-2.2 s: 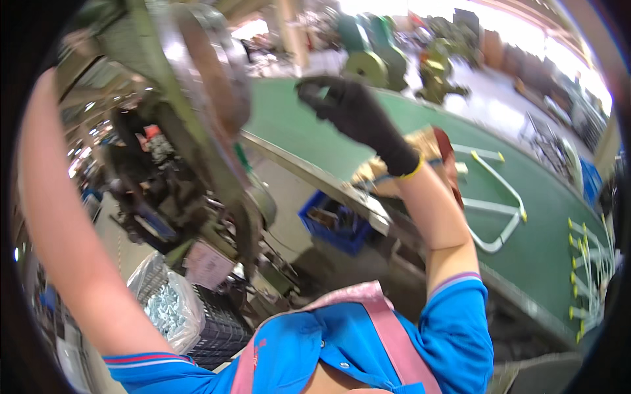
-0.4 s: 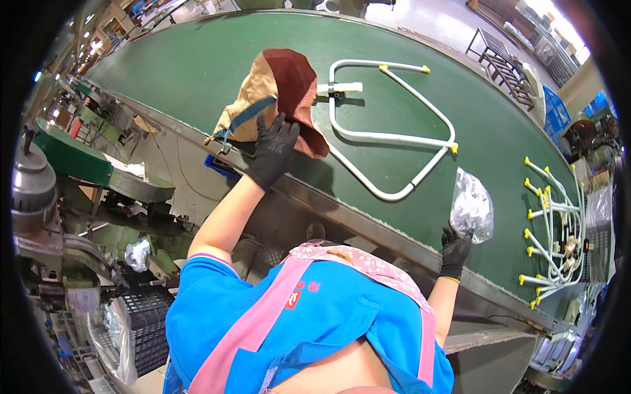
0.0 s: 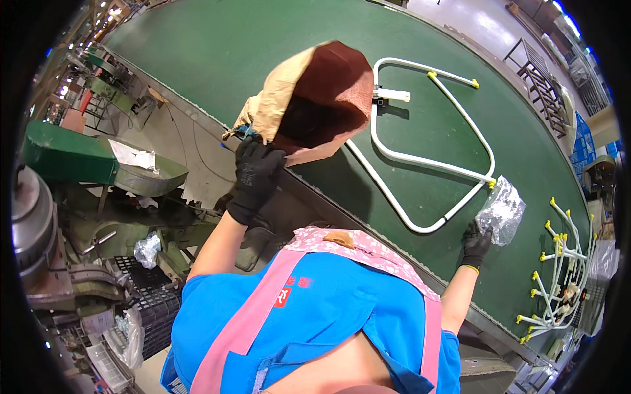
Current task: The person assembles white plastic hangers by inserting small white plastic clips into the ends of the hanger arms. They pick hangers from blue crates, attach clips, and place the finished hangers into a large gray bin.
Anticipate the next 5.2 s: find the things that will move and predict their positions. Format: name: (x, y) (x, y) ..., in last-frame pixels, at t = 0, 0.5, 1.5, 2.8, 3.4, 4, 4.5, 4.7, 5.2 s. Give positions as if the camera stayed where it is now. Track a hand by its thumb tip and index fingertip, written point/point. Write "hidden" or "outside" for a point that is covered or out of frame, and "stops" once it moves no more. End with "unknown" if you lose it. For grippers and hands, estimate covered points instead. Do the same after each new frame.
brown paper sack: (311, 103) (219, 201) stops
white U-shaped tube with bracket: (380, 146) (380, 146) (384, 84) (209, 142) (271, 379) (195, 358) (207, 380) (221, 391) (215, 383)
plain white U-shaped tube: (465, 200) (465, 200) (463, 205) outside outside (330, 391) outside (326, 393) (277, 375)
left hand: (279, 163)/(281, 157) (325, 133)/(327, 123) (394, 98)/(393, 89) unknown
right hand: (491, 228)/(476, 221) (459, 252)/(455, 249) (385, 218)/(393, 210) outside outside outside outside outside (289, 389)/(289, 385)

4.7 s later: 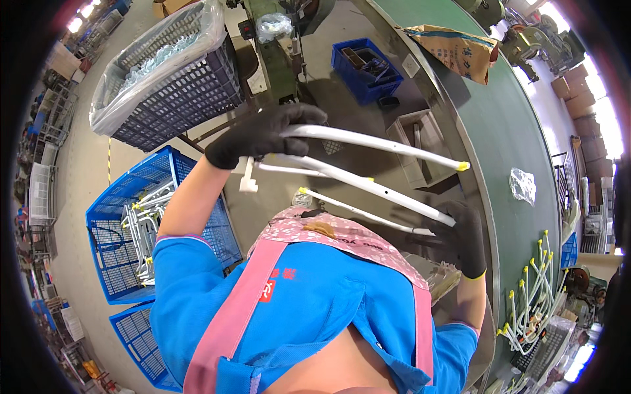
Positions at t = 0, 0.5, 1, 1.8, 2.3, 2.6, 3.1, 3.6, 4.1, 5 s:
white U-shaped tube with bracket: (286, 138) (255, 146) (205, 105) (226, 99) (230, 102) (250, 105) (281, 94) (284, 99) (275, 92) (265, 81)
plain white U-shaped tube: (419, 210) (354, 174) (275, 107) (252, 93) (253, 98) (274, 113) (289, 108) (290, 108) (273, 102) (251, 92)
pale blue plastic joint piece: hidden hidden hidden hidden (157, 45) (175, 53) (195, 29) (204, 30) (186, 35) (163, 38)
left hand: (307, 154)/(325, 118) (254, 177)/(271, 140) (208, 116)/(221, 99) (196, 68)/(202, 53) (164, 48)/(163, 45) (182, 56)/(177, 49) (197, 33)/(195, 27) (207, 34)/(205, 29) (192, 40)/(193, 39) (167, 44)/(167, 42)
right hand: (430, 223)/(438, 218) (388, 179)/(395, 171) (298, 99)/(291, 86) (274, 89)/(266, 85) (279, 94)/(271, 89) (306, 100)/(297, 95) (324, 100)/(321, 99) (329, 101)/(323, 100) (314, 97)/(311, 95) (295, 86)/(289, 83)

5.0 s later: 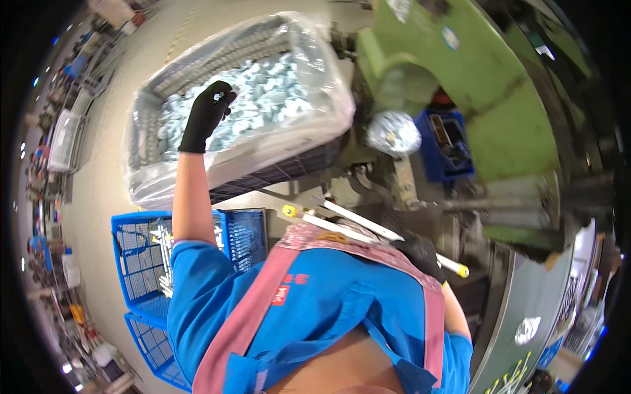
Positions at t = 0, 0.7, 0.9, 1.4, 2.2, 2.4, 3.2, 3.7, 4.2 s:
white U-shaped tube with bracket: (365, 223) (414, 247) (410, 251) (400, 237) (374, 201) (375, 203) (363, 209) (367, 200) (367, 197)
plain white U-shaped tube: (345, 231) (415, 263) (417, 265) (421, 252) (409, 206) (408, 207) (421, 215) (419, 196) (419, 194)
pale blue plastic joint piece: (227, 96) (439, 213) (432, 207) (428, 211) stops
left hand: (232, 102)/(231, 97) (426, 205)/(433, 188) (420, 202)/(426, 181) (368, 248)/(368, 233) (345, 219)/(338, 210) (346, 220)/(339, 213) (331, 211)/(331, 204) stops
right hand: (397, 252)/(392, 245) (445, 259)/(448, 247) (444, 264)/(447, 251) (449, 249)/(444, 243) (447, 198)/(442, 189) (445, 200)/(440, 191) (451, 222)/(449, 209) (450, 208)/(446, 198) (447, 208)/(444, 196)

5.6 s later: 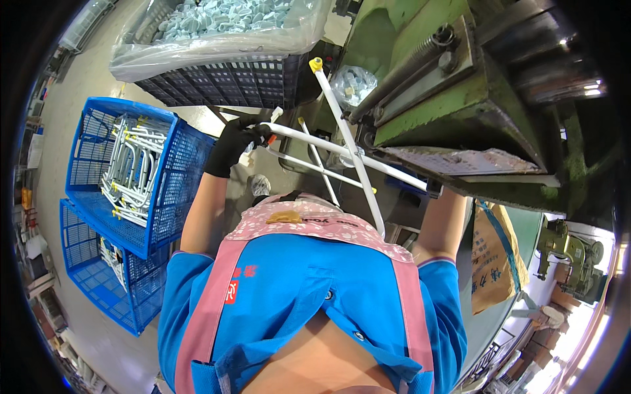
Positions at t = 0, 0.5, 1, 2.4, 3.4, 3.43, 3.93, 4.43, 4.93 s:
white U-shaped tube with bracket: (301, 137) (297, 134) (301, 132) (291, 129) (323, 138) (323, 137) (324, 137) (332, 131) (339, 188)
plain white U-shaped tube: (361, 172) (358, 170) (356, 161) (360, 185) (376, 170) (376, 169) (376, 169) (387, 168) (332, 164)
pale blue plastic joint piece: hidden hidden (316, 217) (361, 153) (356, 155) (356, 154) (356, 154) (364, 151) (333, 153)
left hand: (265, 129)/(268, 126) (260, 121)/(257, 113) (325, 210)/(329, 208) (355, 168)/(363, 138) (309, 127)/(322, 118) (310, 126)/(324, 117) (311, 126)/(328, 114) (312, 125)/(327, 111) (306, 165)/(320, 155)
right hand: (440, 133)/(452, 122) (436, 120)/(450, 110) (357, 182)/(379, 151) (361, 177)/(378, 154) (383, 180)/(389, 177) (383, 180)/(389, 176) (381, 177)/(388, 176) (390, 177)/(396, 174) (306, 249)/(305, 235)

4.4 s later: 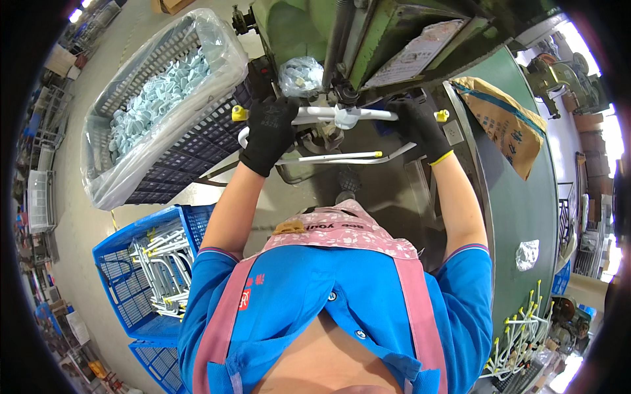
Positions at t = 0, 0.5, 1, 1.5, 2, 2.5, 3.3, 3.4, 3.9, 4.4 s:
white U-shaped tube with bracket: (311, 120) (350, 156) (321, 177) (302, 203) (328, 204) (336, 201) (357, 187) (360, 183) (368, 165) (340, 137)
plain white U-shaped tube: (373, 115) (331, 142) (257, 191) (281, 185) (304, 197) (296, 198) (320, 182) (328, 181) (342, 167) (304, 142)
pale blue plastic joint piece: (346, 116) (324, 136) (304, 154) (287, 172) (320, 195) (312, 178) (340, 177) (343, 170) (357, 150) (348, 149)
pale blue plastic joint piece: hidden hidden hidden hidden hidden hidden (314, 118) (337, 123) (338, 128) (338, 123)
left hand: (292, 127)/(296, 108) (312, 158)/(316, 142) (211, 188)/(215, 193) (158, 130)/(160, 131) (160, 110)/(157, 109) (183, 101)/(174, 107) (301, 116)/(294, 100) (335, 121)/(326, 103) (342, 134)/(334, 120) (262, 166)/(252, 164)
right hand: (380, 121)/(382, 115) (360, 220)/(352, 210) (404, 183)/(403, 175) (373, 197)/(370, 183) (388, 219)/(384, 207) (382, 214)/(378, 201) (392, 184)/(392, 170) (395, 177)/(392, 161) (399, 144)/(394, 134) (376, 119)/(368, 105)

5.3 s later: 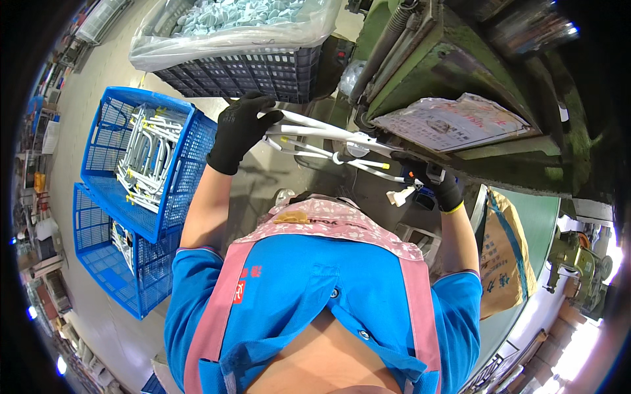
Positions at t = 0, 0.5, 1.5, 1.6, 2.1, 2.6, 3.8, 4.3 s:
white U-shaped tube with bracket: (365, 147) (371, 148) (377, 156) (378, 155) (380, 160) (388, 160) (391, 163) (313, 226)
plain white U-shaped tube: (311, 124) (313, 125) (301, 110) (302, 110) (305, 108) (333, 121) (331, 120) (277, 234)
pale blue plastic joint piece: (337, 158) (336, 159) hidden hidden hidden (332, 159) (323, 159) hidden
pale blue plastic joint piece: hidden hidden (342, 140) (348, 139) (361, 143) (369, 142) (370, 146) (309, 223)
left hand: (278, 115)/(272, 103) (282, 115)/(275, 101) (344, 168)/(342, 135) (354, 157)/(352, 125) (363, 160)/(364, 128) (311, 112)/(311, 108) (305, 113)/(308, 109) (262, 250)/(257, 245)
right hand: (414, 160)/(393, 149) (391, 168)/(393, 153) (384, 165)/(397, 159) (383, 165)/(396, 158) (384, 173)/(396, 152) (398, 176)/(406, 165) (399, 183)/(412, 164) (349, 217)/(339, 205)

